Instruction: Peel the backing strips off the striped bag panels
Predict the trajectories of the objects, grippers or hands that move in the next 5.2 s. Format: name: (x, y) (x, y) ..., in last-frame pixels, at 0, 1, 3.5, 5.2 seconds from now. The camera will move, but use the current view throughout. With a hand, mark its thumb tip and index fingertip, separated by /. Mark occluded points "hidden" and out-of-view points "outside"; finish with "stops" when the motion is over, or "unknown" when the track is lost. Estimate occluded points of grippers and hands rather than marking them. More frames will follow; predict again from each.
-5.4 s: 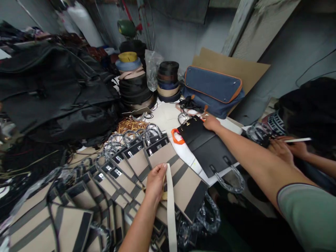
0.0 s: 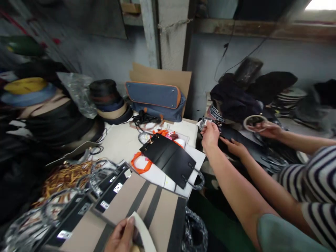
long cream tape strip: hidden outside (149, 248) outside
right hand: (202, 125)/(201, 127) (113, 194)/(115, 194) (140, 199)/(141, 201) outside/(126, 249)

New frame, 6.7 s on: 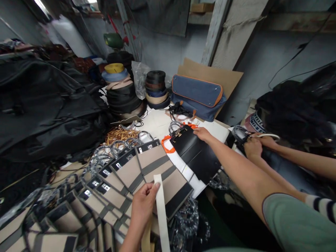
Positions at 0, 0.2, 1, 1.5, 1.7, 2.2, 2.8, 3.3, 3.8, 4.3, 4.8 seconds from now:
long cream tape strip: (162, 212) (163, 211) (162, 215) (164, 199) (164, 198) (163, 199) (156, 222) (155, 210) (154, 203) (153, 212) (152, 224)
left hand: (159, 185)/(158, 193) (160, 178)/(158, 190) (162, 178)/(164, 181) (163, 175)/(162, 180) (163, 175)/(162, 180) (162, 175)/(162, 180) (156, 184)/(158, 187) (154, 178)/(155, 182) (153, 177)/(153, 180) (150, 175)/(150, 178) (154, 184)/(152, 181)
right hand: (193, 133)/(192, 132) (183, 143)/(183, 140) (164, 176)/(165, 177) (182, 135)/(182, 136) (182, 136)/(182, 137) (180, 137)/(180, 136) (160, 182)/(160, 183) (158, 144)/(158, 146) (157, 144)/(157, 141) (157, 146)/(157, 143) (152, 178)/(152, 178)

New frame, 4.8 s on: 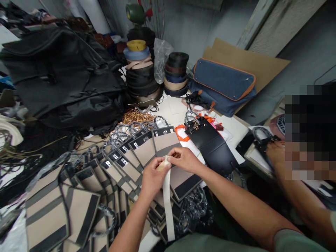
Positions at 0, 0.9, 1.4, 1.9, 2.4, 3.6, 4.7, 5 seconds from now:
long cream tape strip: (167, 199) (170, 190) (166, 187) (167, 195) (168, 199) (166, 185) (168, 204) (165, 206)
left hand: (170, 165)/(167, 162) (171, 159)/(170, 162) (167, 157)/(165, 157) (167, 160)/(164, 164) (169, 164)/(169, 164) (164, 156)/(164, 159) (161, 157)/(160, 168) (160, 165)/(154, 156)
right hand: (168, 159)/(168, 159) (169, 133)/(168, 135) (166, 131)/(166, 128) (166, 158)/(165, 156) (169, 158)/(169, 159) (159, 130)/(158, 131) (170, 158)/(169, 155) (160, 167)/(164, 171)

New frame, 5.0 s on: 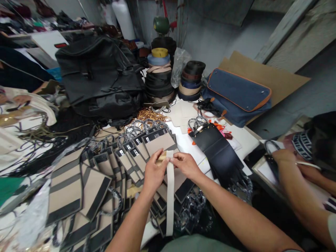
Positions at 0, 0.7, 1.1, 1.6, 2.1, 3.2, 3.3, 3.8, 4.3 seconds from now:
long cream tape strip: (171, 195) (163, 194) (162, 190) (162, 185) (164, 184) (162, 189) (161, 187) (160, 185) (160, 181)
left hand: (169, 159)/(164, 151) (164, 159)/(163, 161) (163, 157)/(164, 159) (166, 155)/(167, 159) (163, 153)/(162, 160) (163, 158)/(164, 158) (162, 157)/(163, 159) (160, 156)/(160, 159) (159, 154)/(159, 158)
right hand: (170, 160)/(172, 165) (166, 157)/(162, 158) (165, 154)/(163, 155) (167, 136)/(167, 137) (164, 130)/(166, 129) (166, 156)/(165, 157) (165, 155)/(162, 152) (162, 151)/(161, 154) (155, 134)/(156, 136)

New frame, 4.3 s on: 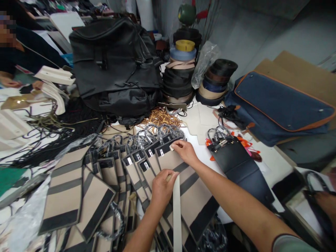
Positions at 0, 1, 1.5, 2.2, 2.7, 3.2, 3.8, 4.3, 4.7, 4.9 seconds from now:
long cream tape strip: (177, 213) (173, 183) (178, 195) (120, 230) (158, 229) (176, 242) (175, 243) (167, 233) (167, 226) (166, 224)
olive and cream bag flap: (176, 106) (171, 108) (158, 136) hidden hidden hidden hidden hidden hidden hidden
left hand: (177, 173)/(176, 176) (172, 170)/(171, 176) (172, 182)/(171, 187) (112, 203)/(125, 207) (156, 193)/(162, 198) (182, 198)/(184, 185) (179, 189)/(179, 182) (169, 181)/(169, 183) (167, 180)/(168, 181) (165, 177)/(166, 179)
right hand: (173, 145)/(173, 147) (182, 115)/(180, 116) (156, 125)/(153, 121) outside (160, 201)/(155, 190) (190, 195)/(184, 193) (184, 187)/(183, 187) (171, 172)/(171, 175) (162, 151)/(161, 153) (163, 151)/(163, 146)

